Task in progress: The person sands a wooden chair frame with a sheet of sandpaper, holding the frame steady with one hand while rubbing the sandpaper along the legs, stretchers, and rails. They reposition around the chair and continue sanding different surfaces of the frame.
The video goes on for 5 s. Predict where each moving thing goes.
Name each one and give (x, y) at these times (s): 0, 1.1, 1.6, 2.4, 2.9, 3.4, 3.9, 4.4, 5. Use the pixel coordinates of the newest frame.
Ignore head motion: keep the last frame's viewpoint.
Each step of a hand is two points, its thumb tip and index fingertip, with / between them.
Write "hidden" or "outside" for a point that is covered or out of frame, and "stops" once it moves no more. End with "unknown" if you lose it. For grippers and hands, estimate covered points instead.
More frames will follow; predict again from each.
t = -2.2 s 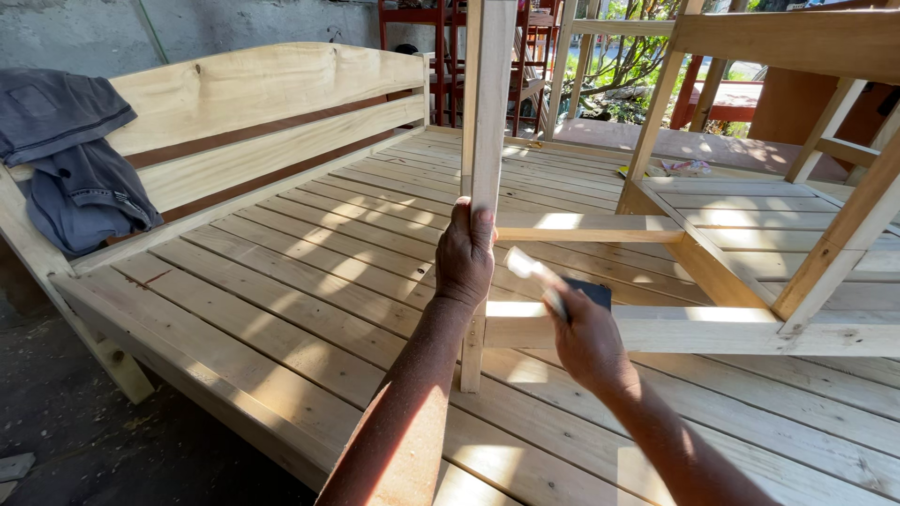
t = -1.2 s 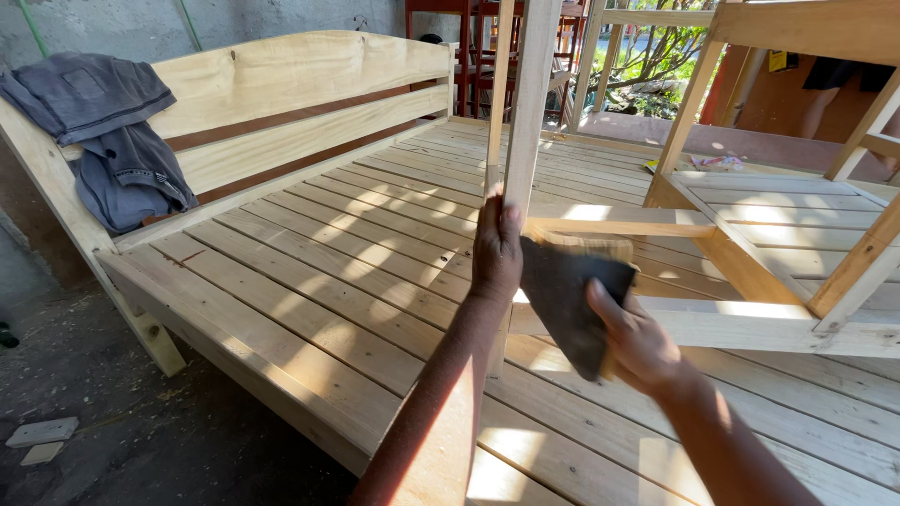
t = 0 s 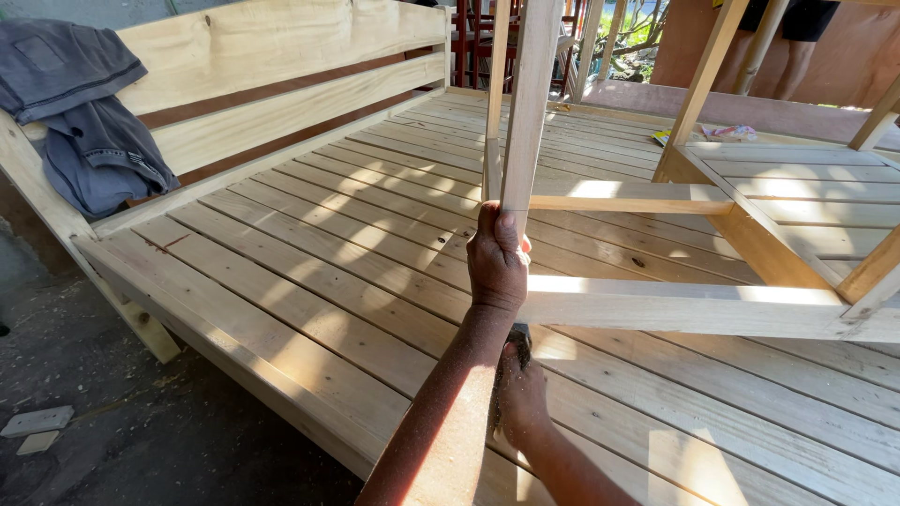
dark sandpaper sheet: (515, 351) (525, 332) (513, 332) (625, 297) (621, 292) (590, 315) (690, 267) (705, 225) (603, 208)
left hand: (505, 208)/(514, 214) (516, 204)/(524, 213) (518, 203)/(525, 211) (486, 212)/(490, 225) (484, 203)/(487, 224) (488, 214)/(489, 231) (654, 282)/(624, 229) (648, 242)/(647, 235) (586, 224)/(566, 200)
right hand: (511, 345)/(495, 360) (489, 369)/(468, 337) (477, 357)/(475, 329) (629, 338)/(592, 291) (609, 339)/(592, 280) (585, 351)/(572, 300) (688, 287)/(680, 258) (763, 218)/(724, 208) (566, 242)/(551, 220)

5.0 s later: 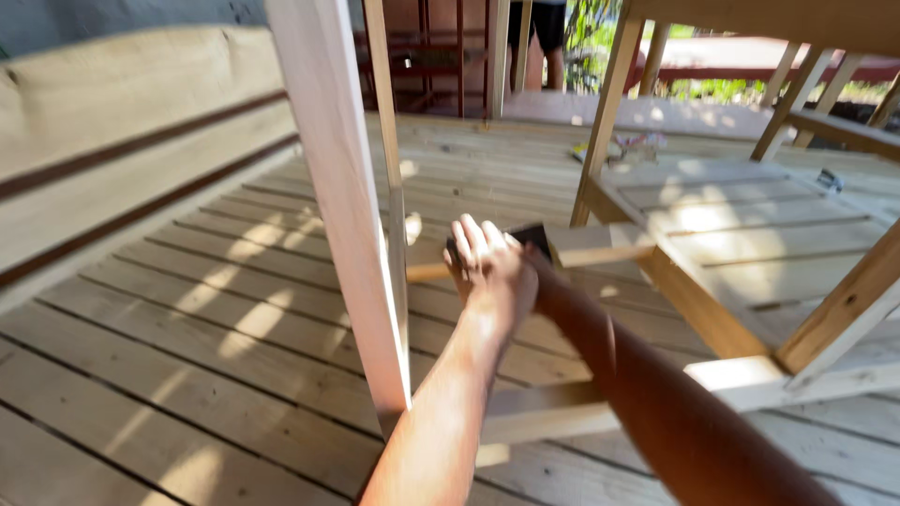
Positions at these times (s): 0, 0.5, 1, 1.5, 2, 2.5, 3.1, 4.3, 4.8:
dark sandpaper sheet: (530, 240) (529, 237) (528, 234) (527, 231) (547, 233) (572, 231) (558, 228) hidden hidden
left hand: (514, 262)/(490, 237) (520, 234)/(499, 216) (484, 223)/(458, 206) (474, 212)/(443, 190) (496, 212)/(468, 187) (495, 217)/(469, 189) (492, 219)/(474, 192) (512, 223)/(493, 192) (519, 228)/(513, 192)
right hand: (497, 281)/(479, 258) (500, 255)/(504, 250) (489, 243)/(510, 235) (509, 247)/(530, 240) (520, 246)/(537, 244) (551, 241)/(576, 244) (537, 235)/(566, 241) (521, 247)/(548, 256) unknown

